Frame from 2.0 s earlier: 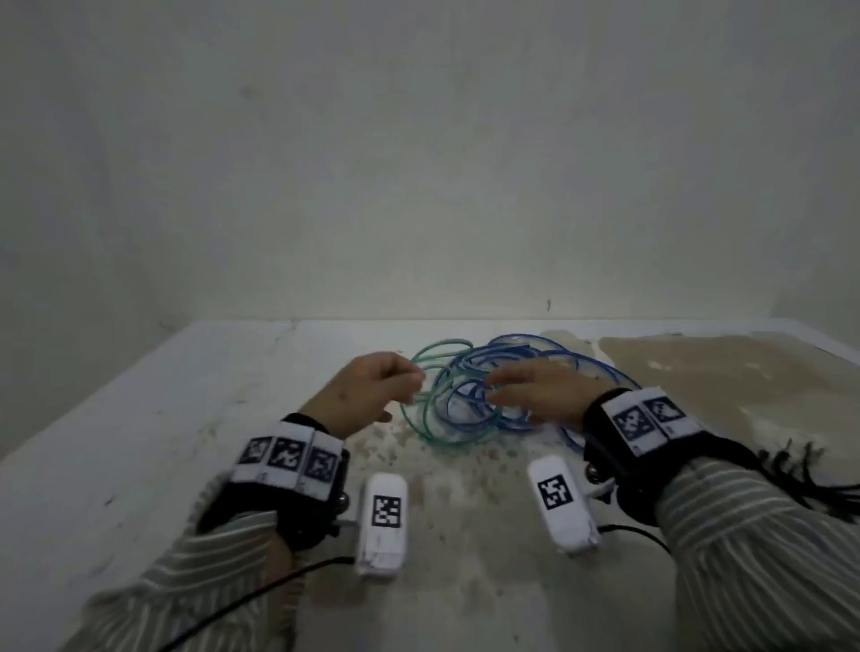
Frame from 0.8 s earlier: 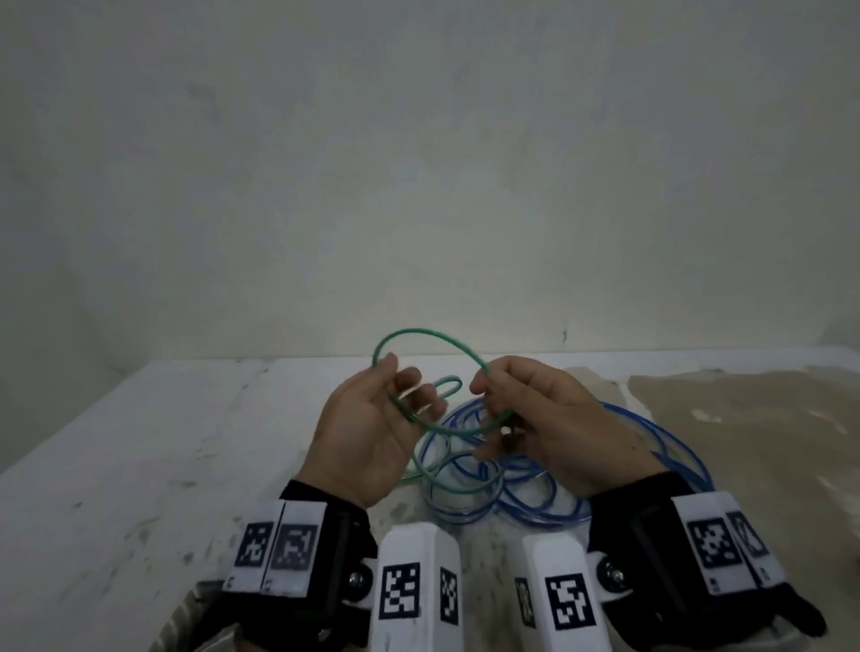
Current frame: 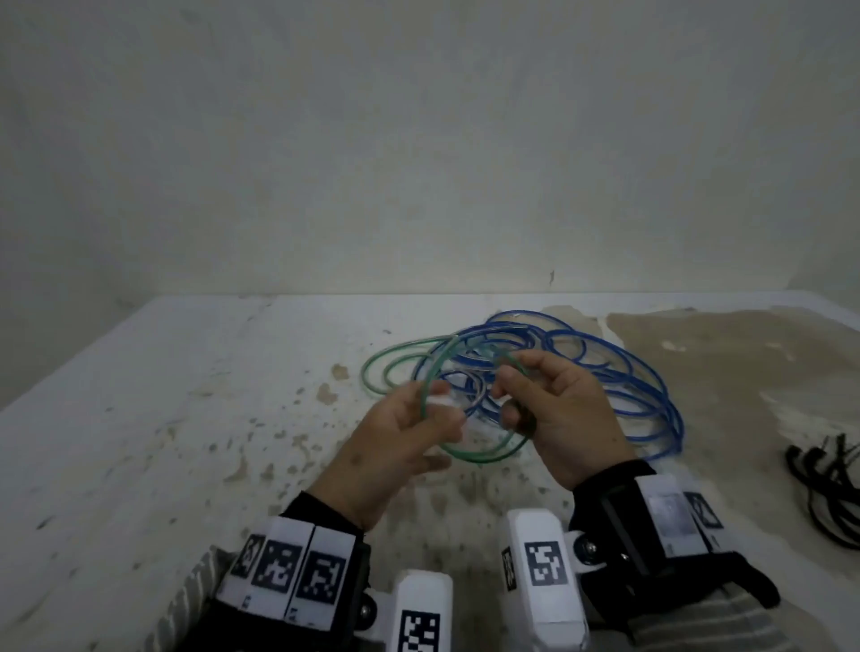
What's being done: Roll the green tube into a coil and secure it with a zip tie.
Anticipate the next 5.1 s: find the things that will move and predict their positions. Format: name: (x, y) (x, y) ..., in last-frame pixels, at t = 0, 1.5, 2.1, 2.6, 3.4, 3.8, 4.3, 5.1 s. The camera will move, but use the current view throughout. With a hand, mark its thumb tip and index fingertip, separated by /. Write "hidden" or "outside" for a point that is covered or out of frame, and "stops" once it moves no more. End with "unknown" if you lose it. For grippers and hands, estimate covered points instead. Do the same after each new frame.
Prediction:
green tube: (450, 394) (439, 428) (433, 424) (446, 441) (433, 423) (444, 455) (434, 414) (448, 460)
left hand: (459, 408)/(460, 388) (399, 399)/(413, 406) (430, 403)/(449, 432) (453, 456)/(455, 440) (437, 411)/(447, 421) (444, 424)/(442, 403) (424, 399)/(420, 407) (441, 441)/(454, 436)
right hand: (498, 371)/(500, 366) (479, 391)/(462, 399) (444, 418)/(445, 414) (459, 410)/(449, 410) (457, 389)/(454, 418) (449, 406)/(438, 427) (463, 385)/(444, 380) (438, 416)/(437, 401)

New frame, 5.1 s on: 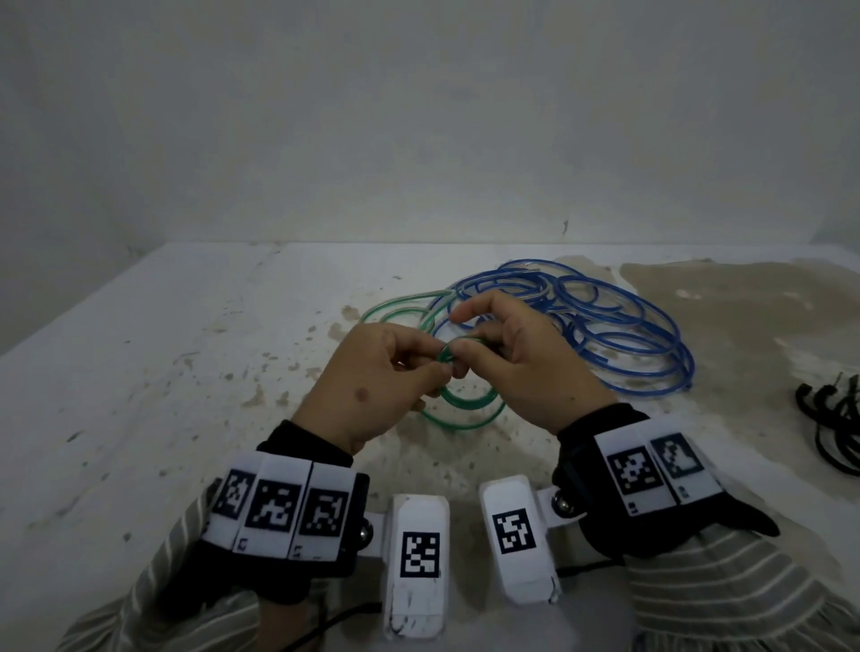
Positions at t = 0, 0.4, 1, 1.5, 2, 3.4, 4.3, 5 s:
green tube: (460, 376) (463, 341) (468, 378) (464, 349) (448, 337) (470, 353) (473, 366) (472, 382)
left hand: (453, 362)/(466, 355) (449, 325)/(458, 333) (466, 374)/(465, 362) (470, 360)/(465, 355) (436, 333)/(425, 336) (456, 352)/(451, 323) (456, 363)/(461, 347) (454, 371)/(460, 360)
right hand: (450, 337)/(449, 321) (477, 302)/(461, 330) (448, 331)/(453, 322) (476, 306)/(461, 334) (458, 320)/(445, 321) (473, 315)/(448, 311) (451, 327)/(453, 311) (457, 327)/(434, 335)

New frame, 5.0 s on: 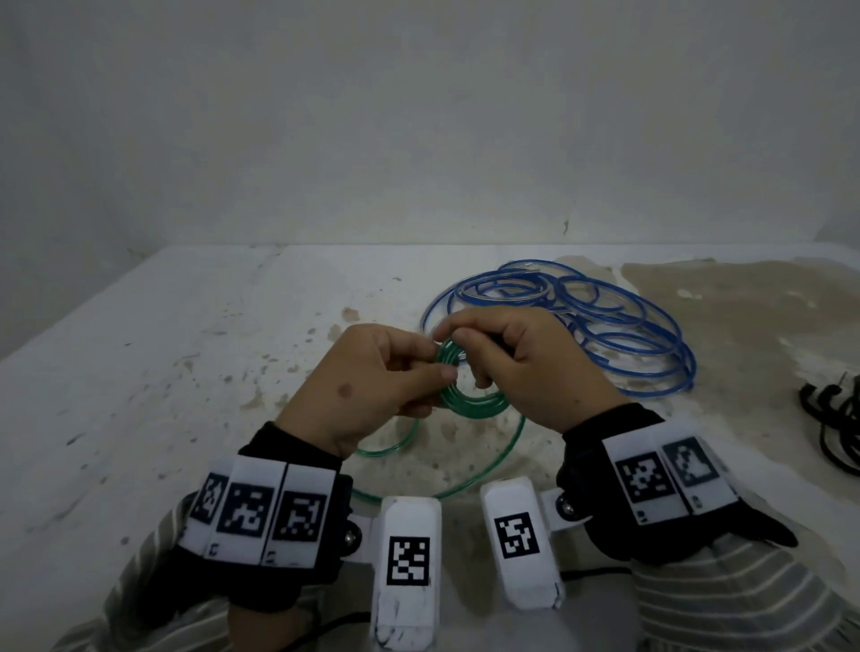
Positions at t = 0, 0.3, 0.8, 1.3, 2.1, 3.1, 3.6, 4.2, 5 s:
green tube: (470, 383) (451, 327) (473, 376) (466, 325) (453, 323) (471, 337) (476, 365) (475, 378) (464, 361)
left hand: (453, 372)/(458, 362) (429, 326)/(431, 329) (461, 366)/(458, 346) (454, 342)/(451, 347) (435, 327)/(434, 333) (469, 362)/(468, 343) (459, 356)/(460, 347) (463, 358)/(463, 331) (459, 372)/(457, 334)
right hand: (456, 328)/(432, 336) (470, 301)/(450, 306) (459, 327)/(440, 321) (478, 301)/(457, 287) (480, 295)/(454, 302) (488, 281)/(465, 322) (469, 292)/(457, 321) (464, 305)/(465, 359) (473, 296)/(466, 347)

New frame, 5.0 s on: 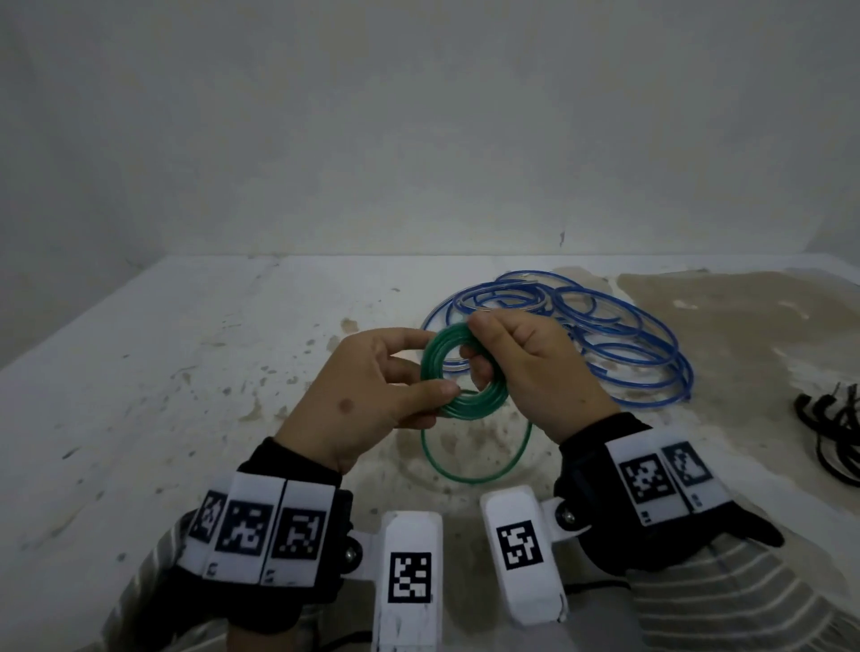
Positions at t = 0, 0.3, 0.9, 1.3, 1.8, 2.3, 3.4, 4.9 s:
green tube: (464, 374) (470, 382) (478, 398) (466, 352) (461, 347) (465, 376) (461, 343) (551, 370)
left hand: (459, 384)/(457, 347) (448, 369)/(449, 363) (464, 379)/(469, 371) (449, 357)/(460, 353) (444, 350)/(441, 341) (454, 373)/(455, 348) (437, 341)/(438, 326) (526, 315)/(556, 321)
right hand: (473, 309)/(466, 359) (475, 313)/(455, 332) (461, 326)/(459, 341) (485, 301)/(464, 345) (487, 302)/(465, 340) (472, 314)/(468, 361) (485, 305)/(461, 340) (792, 433)/(848, 437)

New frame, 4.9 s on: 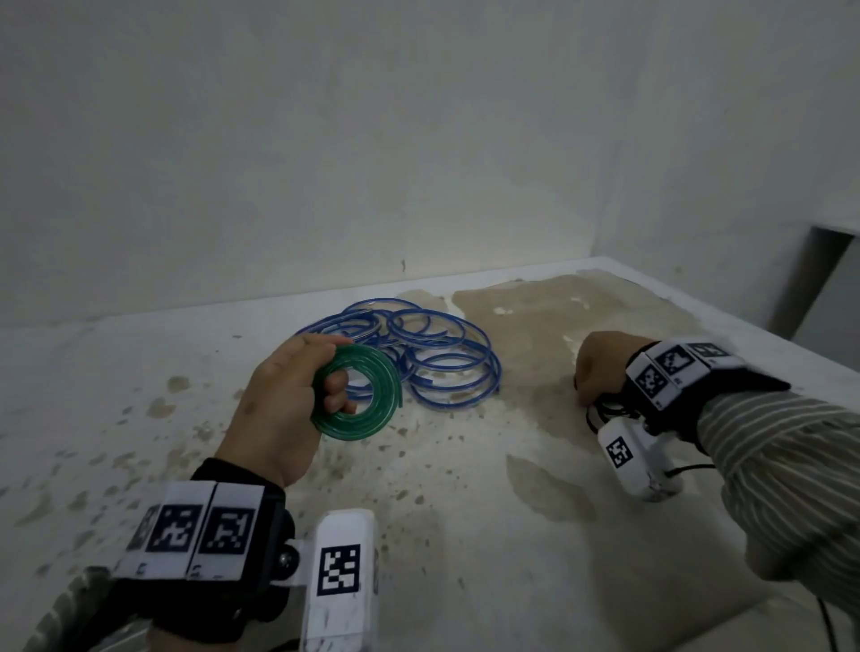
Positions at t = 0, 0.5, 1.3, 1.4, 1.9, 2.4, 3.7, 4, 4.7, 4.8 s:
green tube: (356, 391) (361, 395) (285, 394) (270, 394) (260, 392) (290, 421) (282, 430) stops
black zip tie: hidden hidden (346, 297) (329, 305) (288, 349) (303, 373) (297, 409) stops
left hand: (328, 346)/(351, 347) (331, 350)/(356, 352) (243, 352)/(270, 352) (225, 355)/(253, 352) (214, 355)/(241, 353) (262, 371)/(287, 366) (278, 379)/(295, 371) stops
right hand: (574, 401)/(603, 396) (575, 387)/(596, 380) (340, 313)/(333, 311) (322, 318)/(317, 323) (267, 381)/(275, 369) (279, 406)/(297, 400) (298, 371)/(303, 362) (299, 371)/(303, 361) (299, 379)/(302, 363) (298, 381)/(301, 367)

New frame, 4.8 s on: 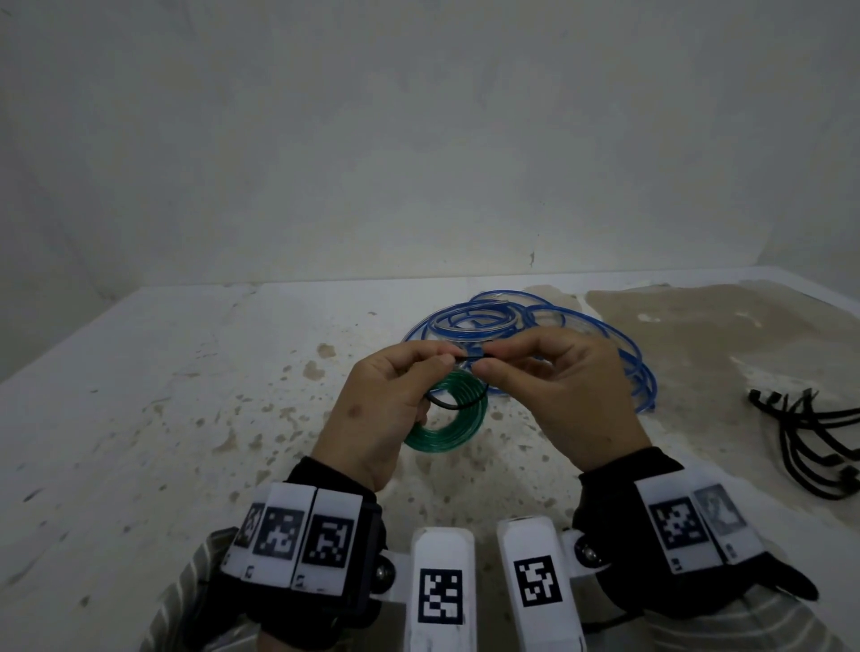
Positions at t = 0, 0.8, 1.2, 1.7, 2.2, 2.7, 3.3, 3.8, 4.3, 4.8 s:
green tube: (446, 411) (456, 436) (456, 439) (426, 388) (445, 397) (434, 428) (457, 450) (465, 439) (436, 404) (387, 347)
black zip tie: (464, 399) (470, 405) (466, 394) (410, 333) (432, 346) (442, 375) (470, 359) (479, 367) (417, 322) (400, 285)
left hand: (446, 362)/(464, 360) (471, 367)/(481, 363) (473, 374)/(475, 371) (408, 333)/(407, 332) (430, 340)/(438, 337) (441, 365)/(440, 365) (467, 392)/(457, 397) (477, 379)/(468, 392) (424, 349)/(434, 359) (371, 341)/(368, 332)
right hand: (472, 367)/(481, 354) (474, 357)/(479, 367) (492, 339)/(498, 349) (445, 392)/(428, 390) (461, 379)/(441, 388) (447, 401)/(448, 369) (470, 314)/(461, 339) (473, 305)/(469, 319) (447, 373)/(442, 373) (428, 344)/(429, 337)

